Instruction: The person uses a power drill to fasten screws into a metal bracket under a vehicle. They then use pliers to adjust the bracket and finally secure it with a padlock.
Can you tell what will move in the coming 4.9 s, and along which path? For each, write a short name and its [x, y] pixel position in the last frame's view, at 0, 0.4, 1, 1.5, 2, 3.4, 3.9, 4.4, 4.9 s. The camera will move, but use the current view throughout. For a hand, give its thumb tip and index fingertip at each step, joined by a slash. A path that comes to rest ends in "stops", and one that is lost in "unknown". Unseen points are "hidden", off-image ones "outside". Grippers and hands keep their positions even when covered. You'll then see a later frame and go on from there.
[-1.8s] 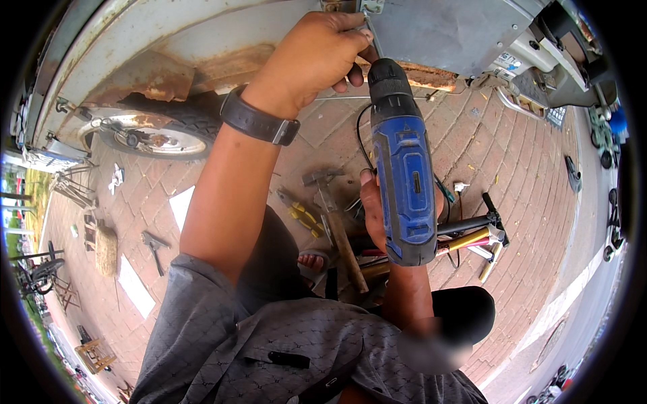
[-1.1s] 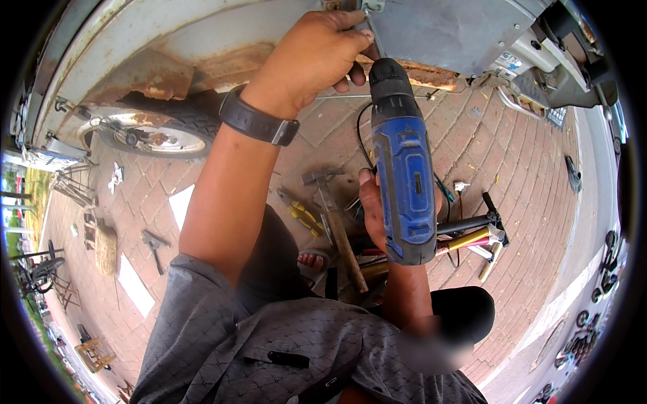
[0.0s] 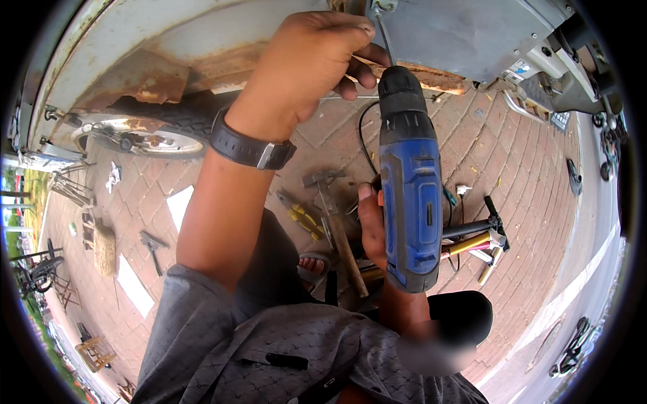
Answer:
small metal screw: [377, 10] [374, 9] [372, 8] [371, 8] [370, 7] [373, 6] [366, 4] stops
left hand: [374, 30]/[377, 32] [395, 62]/[375, 73] [431, 125]/[411, 158] [426, 129]/[409, 158] [425, 128]/[412, 160] [421, 122]/[415, 161] [417, 121]/[414, 159] [421, 124]/[414, 162] [419, 124]/[413, 164]
right hand: [364, 197]/[383, 185] [365, 197]/[382, 186] [371, 201]/[377, 196] [375, 211]/[378, 209] [397, 200]/[383, 205] [394, 197]/[384, 195] [388, 196]/[386, 184] [345, 217]/[385, 188] [346, 220]/[382, 195]

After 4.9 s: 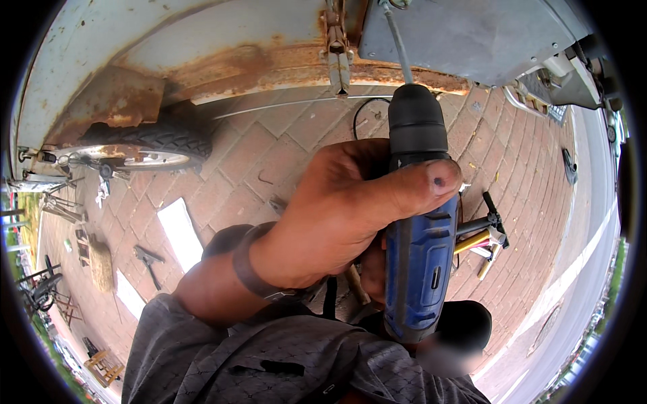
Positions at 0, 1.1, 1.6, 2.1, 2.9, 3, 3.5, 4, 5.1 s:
blue cordless drill: [421, 216] [421, 214] [421, 207] [422, 203] [424, 202] [424, 201] [424, 202] [423, 228] [398, 232]
left hand: [448, 171]/[427, 195] [445, 167]/[426, 192] [439, 156]/[425, 179] [447, 143]/[435, 183] [450, 139]/[437, 176] [450, 139]/[438, 172] [454, 142]/[438, 164] [444, 155]/[431, 162] [236, 241]/[229, 236]
right hand: [350, 246]/[389, 218] [373, 222]/[395, 204] [354, 228]/[394, 200] [424, 204]/[394, 211] [388, 210]/[386, 206] [385, 213]/[386, 206] [372, 212]/[386, 205] [375, 232]/[386, 229] [390, 259]/[392, 246]

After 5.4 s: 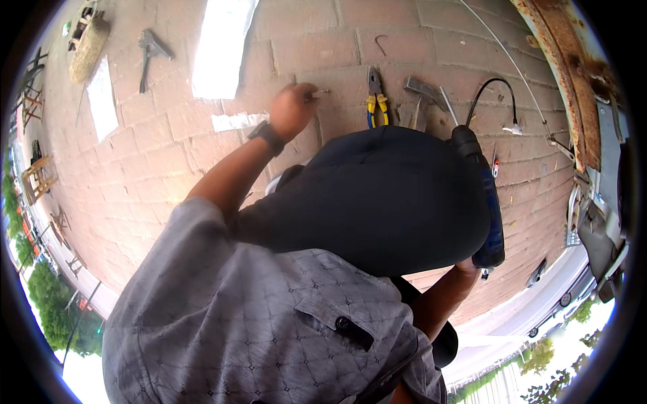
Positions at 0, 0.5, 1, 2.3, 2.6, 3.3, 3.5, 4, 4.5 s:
blue cordless drill: [485, 192] [476, 203] [527, 244] [551, 255] [551, 253] [555, 240] [563, 237] [572, 239] [583, 248]
small metal screw: [320, 93] [409, 71] [581, 74] hidden hidden hidden hidden hidden hidden
left hand: [314, 101]/[311, 91] [327, 84]/[326, 81] [570, 67]/[570, 60] unknown
right hand: [457, 229]/[477, 211] [455, 219]/[468, 198] [505, 250]/[519, 241] [522, 243]/[538, 246] [523, 245]/[551, 230] [538, 231]/[547, 231] [548, 225]/[556, 227] [560, 227]/[565, 228] [554, 223]/[557, 213]

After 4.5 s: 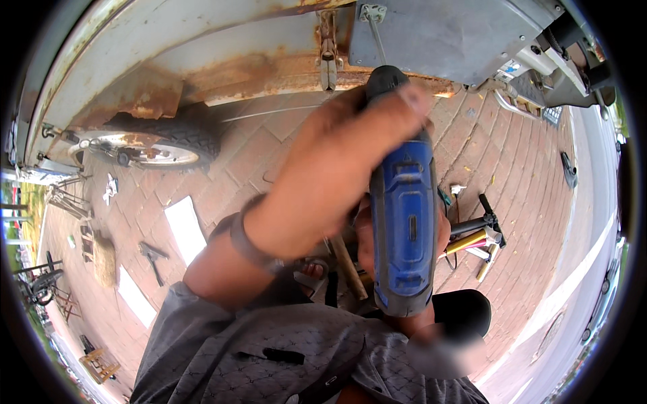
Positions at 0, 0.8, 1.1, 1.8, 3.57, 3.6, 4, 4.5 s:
blue cordless drill: [402, 194] [389, 193] [387, 188] [388, 186] [381, 174] [379, 174] [352, 209] [436, 242]
left hand: [414, 84]/[412, 119] [432, 146]/[412, 127] [429, 141]/[414, 117] [425, 135]/[413, 112] [408, 102]/[410, 116] [403, 100]/[408, 113] [336, 60]/[371, 83] [313, 47]/[307, 39]
right hand: [371, 207]/[384, 191] [399, 194]/[387, 171] [412, 187]/[391, 161] [395, 186]/[396, 167] [375, 173]/[385, 158] [375, 175]/[384, 160] [356, 215]/[368, 185] [415, 255]/[431, 244]

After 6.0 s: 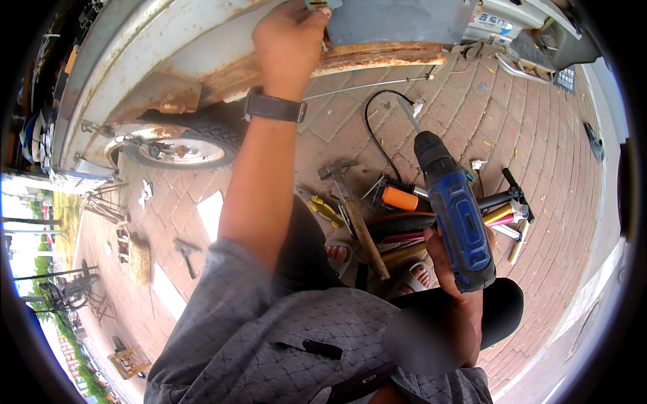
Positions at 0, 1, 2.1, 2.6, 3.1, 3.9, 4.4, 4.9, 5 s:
blue cordless drill: [455, 212] [472, 213] [441, 206] [427, 208] [416, 202] [373, 210] [362, 196] [351, 188] [351, 188]
left hand: [330, 12]/[310, 5] [342, 9]/[330, 17] [345, 16]/[322, 21] [329, 19]/[315, 8] [321, 22]/[321, 17] [313, 11]/[325, 9] [313, 3]/[324, 4] [318, 10]/[328, 8] [319, 13]/[331, 8]
right hand: [428, 231]/[438, 223] [444, 236]/[454, 234] [426, 228]/[433, 220] [415, 231]/[423, 218] [405, 224]/[413, 212] [376, 228]/[388, 212] [369, 214]/[381, 197] [372, 102]/[385, 92] [362, 42]/[379, 27]

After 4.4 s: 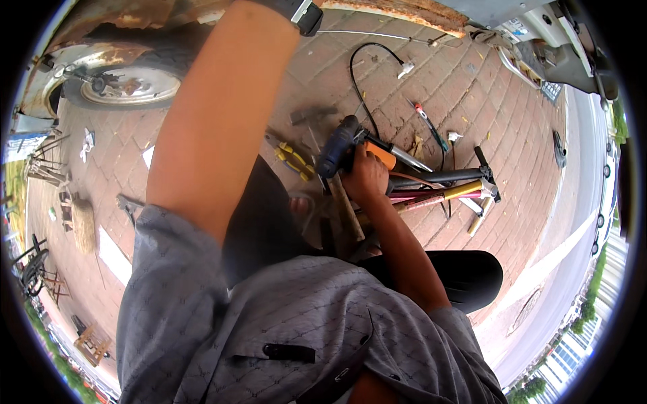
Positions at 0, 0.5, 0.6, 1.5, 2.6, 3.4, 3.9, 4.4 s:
right hand: [345, 169]/[359, 152] [393, 51]/[406, 45] outside outside outside outside outside outside

